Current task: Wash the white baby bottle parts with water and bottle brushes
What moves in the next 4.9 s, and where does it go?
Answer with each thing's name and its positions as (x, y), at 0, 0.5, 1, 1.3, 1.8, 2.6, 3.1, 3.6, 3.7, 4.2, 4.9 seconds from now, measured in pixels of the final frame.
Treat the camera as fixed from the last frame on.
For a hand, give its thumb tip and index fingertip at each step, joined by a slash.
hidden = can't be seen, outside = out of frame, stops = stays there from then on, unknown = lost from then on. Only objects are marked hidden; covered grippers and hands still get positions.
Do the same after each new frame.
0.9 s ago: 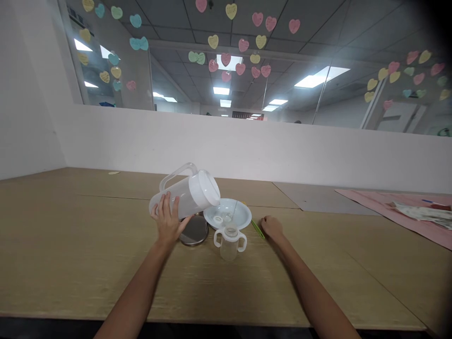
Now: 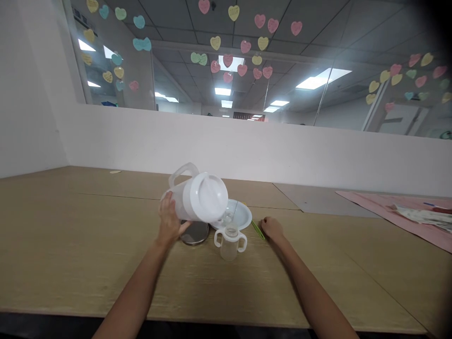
translucent plastic pitcher with white lid: (195, 198) (176, 189) (165, 195) (164, 196) (164, 201) stops
yellow sponge brush with green handle: (258, 229) (258, 229) (258, 229) (258, 229) (255, 225) (261, 209) (249, 198) (235, 209) stops
bottle straw with white weight: hidden hidden hidden hidden hidden (219, 219) (214, 210) (212, 208) (212, 208) (214, 205) (212, 203)
left hand: (194, 219)/(175, 200) (188, 208)/(157, 197) (180, 206)/(145, 202) (179, 207)/(146, 201) (232, 218)/(233, 225) (224, 224)/(227, 215) (220, 211)/(205, 195) (219, 211)/(202, 197) (218, 211)/(203, 197) (216, 207)/(214, 208) (213, 207)/(213, 205)
right hand: (264, 221)/(264, 226) (262, 220)/(263, 225) (260, 219)/(261, 226) (258, 219)/(260, 227) (257, 220)/(259, 225) (265, 216)/(265, 219) (256, 212)/(257, 213) (249, 219)/(250, 223) (248, 219)/(250, 224) (248, 221)/(249, 222) (251, 218)/(250, 221)

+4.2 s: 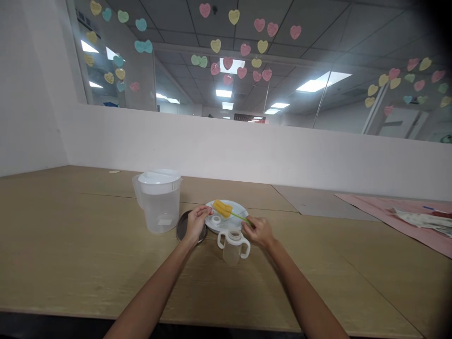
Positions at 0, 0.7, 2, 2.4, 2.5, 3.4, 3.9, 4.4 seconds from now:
yellow sponge brush with green handle: (232, 213) (231, 210) (237, 201) (240, 203) (240, 203) (232, 209) (233, 216) (237, 216)
bottle straw with white weight: (210, 206) (208, 204) (195, 219) (195, 216) (195, 216) hidden hidden hidden
left hand: (212, 208)/(211, 209) (209, 208)/(209, 206) (198, 211)/(194, 210) (195, 215)/(193, 209) (195, 216)/(194, 209) (199, 213)/(195, 202) (219, 219)/(218, 206) (221, 222)/(217, 207)
right hand: (244, 222)/(246, 224) (247, 219)/(246, 223) (253, 208)/(253, 208) (260, 205)/(257, 204) (261, 204)/(257, 204) (248, 211)/(244, 211) (253, 207)/(252, 215) (258, 206)/(260, 214)

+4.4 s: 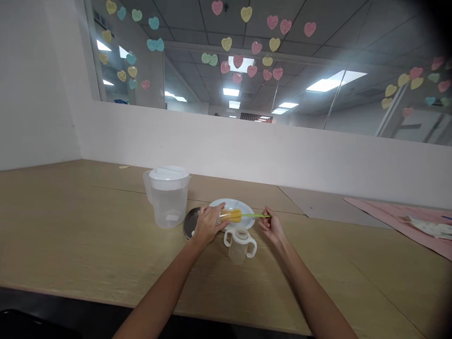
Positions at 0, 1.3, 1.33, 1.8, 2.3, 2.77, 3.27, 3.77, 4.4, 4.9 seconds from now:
clear dome bottle cap: (225, 216) (193, 208) (193, 208) (193, 217) stops
left hand: (228, 221)/(224, 205) (197, 216)/(205, 204) (197, 215)/(205, 203) (229, 224)/(231, 227) (229, 223)/(232, 225) (225, 219)/(225, 219) (220, 212)/(219, 209) unknown
right hand: (265, 207)/(266, 215) (274, 208)/(272, 214) (275, 208)/(272, 214) (273, 207)/(271, 216) (276, 210)/(276, 217) (273, 208)/(275, 217) (274, 207)/(270, 212) (257, 209)/(251, 215) (257, 209)/(251, 216) (262, 205)/(257, 217)

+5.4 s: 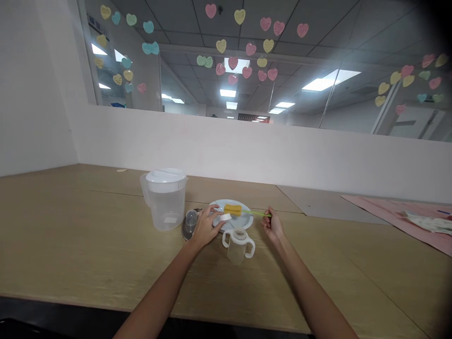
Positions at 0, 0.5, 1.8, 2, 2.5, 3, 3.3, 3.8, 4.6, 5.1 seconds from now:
white bottle screw ring: (225, 218) (217, 214) (206, 228) stops

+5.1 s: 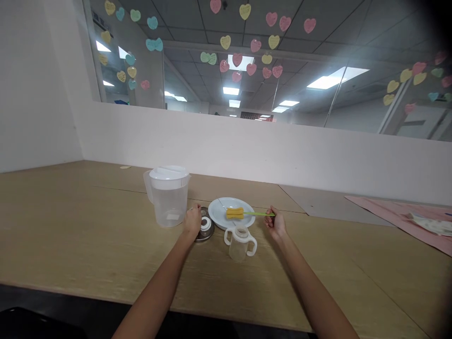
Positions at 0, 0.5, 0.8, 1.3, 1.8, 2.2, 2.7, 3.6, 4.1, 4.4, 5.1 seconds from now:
yellow sponge brush with green handle: (246, 214) (247, 214) (247, 212) (249, 210) (250, 206) (242, 207) (245, 209) (252, 222) (256, 231) stops
clear baby bottle with white handles: (240, 244) (240, 244) (240, 243) (256, 247) (213, 209) (213, 208) (213, 209) (244, 243) (236, 243) stops
thin wire straw brush: (223, 205) (223, 205) (223, 205) (223, 205) (223, 205) (223, 205) (223, 205) (223, 205) (223, 205) (224, 207) (232, 177)
bottle straw with white weight: hidden hidden (199, 223) (199, 223) (199, 223) (199, 223) (199, 223) (199, 223) (199, 215) (199, 210) (199, 201)
left hand: (199, 208)/(199, 208) (203, 208)/(200, 206) (239, 239)/(241, 222) (260, 264)/(252, 231) (220, 212)/(215, 201) (216, 212)/(219, 204) (214, 211)/(222, 204) (248, 259)/(248, 230) (205, 209)/(205, 210) (203, 213)/(201, 220) (200, 205)/(200, 206)
right hand: (270, 206)/(271, 213) (271, 206)/(271, 213) (271, 206)/(271, 213) (273, 208)/(274, 213) (277, 200)/(274, 209) (269, 201)/(265, 210) (273, 201)/(272, 211) (257, 224)/(258, 230) (256, 209)/(256, 216) (231, 219)/(233, 220) (240, 197)/(239, 199)

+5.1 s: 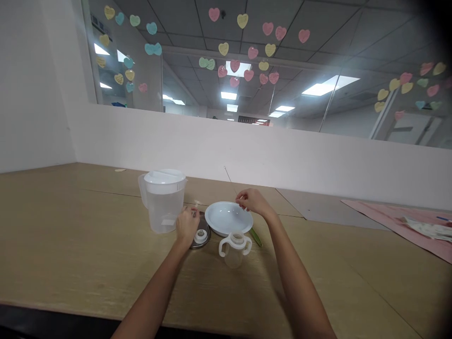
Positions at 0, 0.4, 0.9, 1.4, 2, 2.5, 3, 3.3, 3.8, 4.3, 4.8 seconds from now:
thin wire straw brush: (231, 184) (218, 176) (205, 188) (214, 191) (215, 216) hidden hidden hidden hidden (195, 214) (214, 192)
bottle straw with white weight: (196, 206) (213, 211) (218, 215) (217, 217) (222, 226) (211, 227) (211, 225) (211, 224) (211, 222) (218, 221) (219, 220)
left hand: (197, 210)/(197, 211) (218, 214)/(218, 209) (224, 218)/(226, 216) (221, 218)/(223, 217) (224, 229)/(226, 227) (216, 225)/(220, 228) (217, 222)/(219, 227) (218, 223)/(221, 230) (215, 220)/(218, 225) (219, 221)/(223, 230) (220, 221)/(225, 226)
right hand: (238, 202)/(237, 204) (231, 201)/(229, 202) (220, 208)/(216, 209) (223, 209)/(220, 210) (219, 194)/(225, 211) (213, 218)/(209, 216) (206, 210)/(213, 225) (214, 211)/(216, 218) (211, 210)/(217, 217) (222, 195)/(226, 206) (251, 177)/(256, 194)

